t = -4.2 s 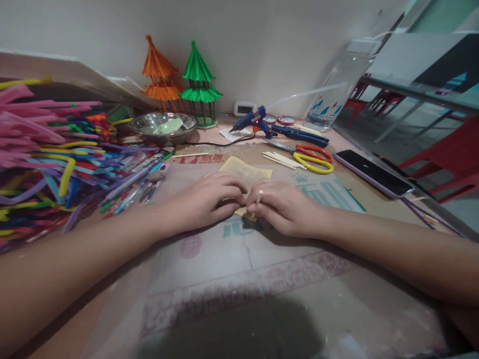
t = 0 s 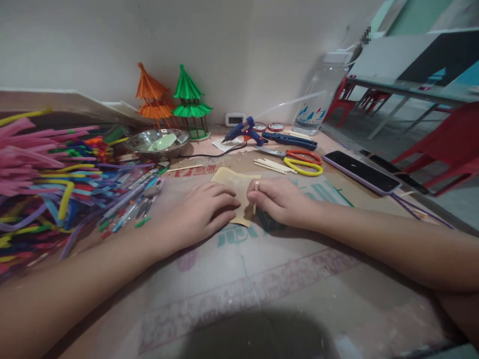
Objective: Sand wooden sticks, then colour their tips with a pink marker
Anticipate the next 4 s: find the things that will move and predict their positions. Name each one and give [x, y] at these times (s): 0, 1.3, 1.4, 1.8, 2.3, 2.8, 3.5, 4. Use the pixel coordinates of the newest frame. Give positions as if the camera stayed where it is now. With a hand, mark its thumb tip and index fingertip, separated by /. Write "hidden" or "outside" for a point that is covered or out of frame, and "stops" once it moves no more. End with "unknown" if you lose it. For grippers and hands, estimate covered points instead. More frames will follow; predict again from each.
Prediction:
thin wooden stick: [255, 197] [255, 194] [252, 203] [251, 197] [248, 203] [249, 207] [237, 197] [240, 207]
left hand: [237, 214]/[240, 210] [237, 215]/[240, 215] [237, 216]/[240, 216] [237, 215]/[240, 216] [238, 216]/[241, 215] [237, 215]/[240, 215] [233, 196]/[227, 202] [234, 193]/[232, 193]
right hand: [246, 198]/[255, 209] [244, 195]/[252, 207] [242, 197]/[250, 210] [243, 199]/[250, 210] [239, 202]/[248, 214] [240, 203]/[247, 214] [236, 210]/[238, 203] [235, 211]/[233, 215]

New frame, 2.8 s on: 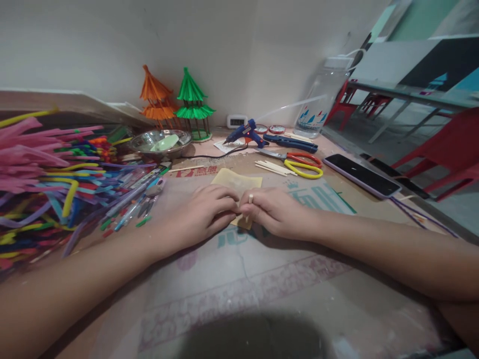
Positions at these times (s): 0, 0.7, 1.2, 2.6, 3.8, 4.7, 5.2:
thin wooden stick: [249, 207] [237, 197] [240, 207] hidden hidden hidden hidden
thin wooden stick: [187, 169] [187, 169] [187, 169] [185, 164] [249, 207] [235, 197] [231, 199]
left hand: [237, 215]/[240, 215] [233, 197]/[227, 202] [234, 194]/[232, 193] [179, 169]/[177, 172] [233, 205]/[234, 209] [232, 201]/[230, 206] [232, 200]/[230, 204]
right hand: [240, 203]/[247, 214] [236, 210]/[238, 203] [235, 211]/[233, 215] [250, 191]/[243, 193] [243, 200]/[243, 212] [241, 201]/[231, 205] [239, 205]/[230, 210]

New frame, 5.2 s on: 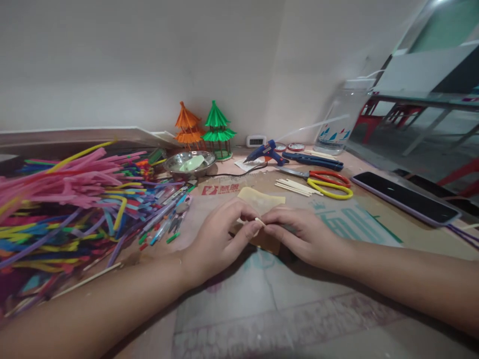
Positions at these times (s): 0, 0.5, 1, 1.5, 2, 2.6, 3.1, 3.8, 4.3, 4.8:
thin wooden stick: [258, 221] [283, 207] [286, 212] [286, 207] [274, 221] [275, 223] [275, 223] [273, 230] [276, 232] [276, 234]
left hand: [259, 223]/[258, 227] [253, 213]/[252, 225] [261, 228]/[261, 236] [261, 228]/[262, 233] [262, 235]/[259, 226] [262, 234]/[259, 227] stops
right hand: [265, 228]/[256, 232] [276, 210]/[263, 212] [271, 214]/[272, 229] [273, 208]/[273, 220] [266, 226]/[269, 234] [267, 228]/[271, 238] [267, 230]/[272, 241] [265, 231]/[273, 243] [267, 231]/[273, 242] [266, 235]/[274, 246]

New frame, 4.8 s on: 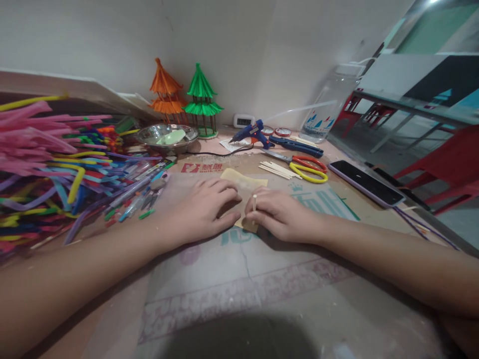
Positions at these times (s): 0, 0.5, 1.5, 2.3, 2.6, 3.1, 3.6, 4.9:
thin wooden stick: [254, 208] [255, 203] [256, 183] [257, 193] [257, 194] [240, 202] [241, 203] [267, 183]
left hand: [241, 214]/[236, 208] [241, 212]/[235, 209] [240, 206]/[240, 203] [240, 206]/[236, 207] [238, 206]/[235, 207] [238, 201]/[234, 202] stops
right hand: [245, 211]/[252, 222] [245, 209]/[251, 219] [251, 181]/[252, 186] [251, 196]/[254, 197] [248, 199]/[250, 199] [242, 209]/[239, 215] [242, 208]/[239, 215] [269, 162]/[265, 184]

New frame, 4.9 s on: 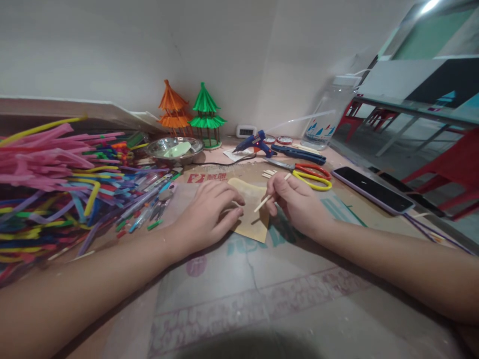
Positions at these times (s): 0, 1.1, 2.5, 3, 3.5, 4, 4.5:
thin wooden stick: [271, 193] [260, 195] [264, 211] [258, 217] [256, 222] [256, 219] [258, 215]
left hand: [240, 210]/[241, 209] [243, 213]/[242, 216] [243, 223]/[246, 217] [248, 228]/[243, 221] stops
right hand: [272, 174]/[269, 194] [254, 192]/[256, 199] [258, 214]/[261, 222] [251, 219]/[256, 230] [250, 225]/[255, 235] [251, 223]/[255, 233] [252, 221]/[257, 232]

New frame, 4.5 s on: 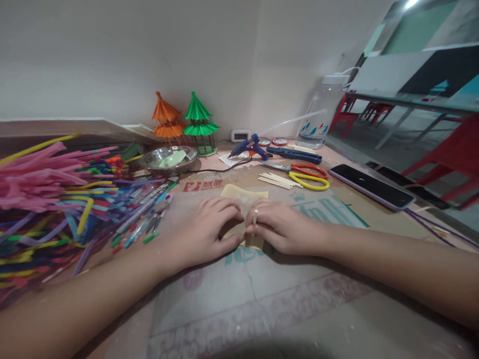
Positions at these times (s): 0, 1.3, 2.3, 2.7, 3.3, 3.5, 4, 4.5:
thin wooden stick: [254, 221] [257, 219] [248, 215] [245, 228] [279, 179] hidden hidden hidden
left hand: [246, 235]/[240, 229] [245, 235]/[240, 228] [239, 222]/[235, 221] [243, 223]/[235, 220] [248, 252]/[241, 220] [246, 250]/[234, 219] [245, 240]/[233, 216] [245, 240]/[235, 216]
right hand: [249, 228]/[255, 239] [248, 229]/[255, 240] [245, 221]/[248, 219] [243, 232]/[242, 240] [267, 182]/[263, 179] [260, 194]/[258, 183] [255, 202]/[250, 186] [252, 203]/[244, 192]

